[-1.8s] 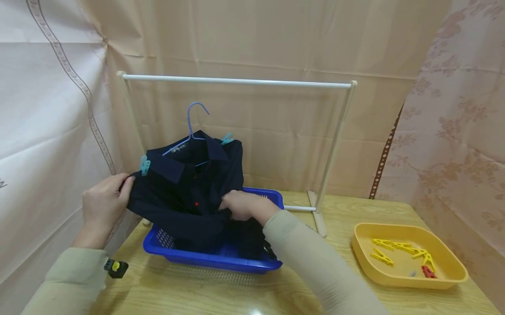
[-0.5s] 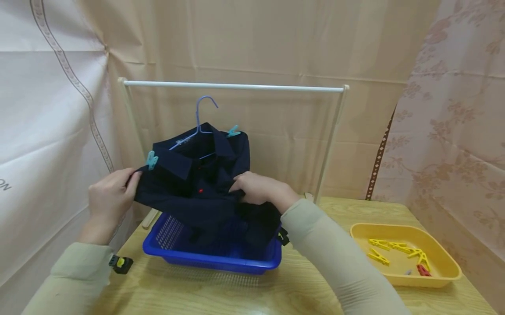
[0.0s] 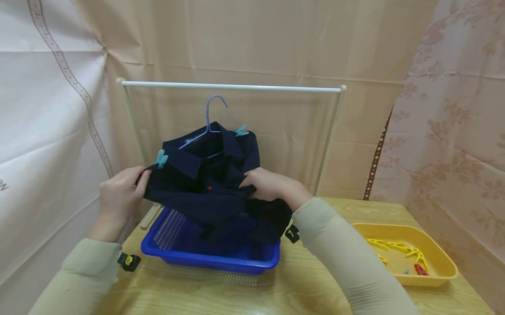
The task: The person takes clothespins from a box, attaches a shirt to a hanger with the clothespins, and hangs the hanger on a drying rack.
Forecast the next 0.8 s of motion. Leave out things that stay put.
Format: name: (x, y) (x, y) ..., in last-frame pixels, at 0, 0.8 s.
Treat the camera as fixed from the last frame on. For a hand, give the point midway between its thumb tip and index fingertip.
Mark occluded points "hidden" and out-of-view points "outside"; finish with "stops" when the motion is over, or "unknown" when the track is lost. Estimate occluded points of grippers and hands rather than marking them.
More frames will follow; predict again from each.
navy shirt clipped to a blue hanger with teal clothespins: (210, 179) (230, 177)
left hand: (149, 170) (169, 167)
right hand: (244, 197) (261, 192)

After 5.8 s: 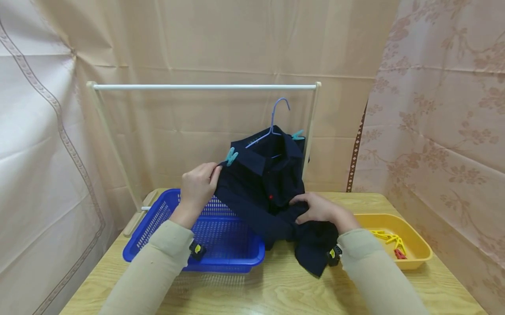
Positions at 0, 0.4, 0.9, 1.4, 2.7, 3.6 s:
right hand: (293, 213) (290, 216) (295, 212) (301, 202) (318, 137) (312, 136)

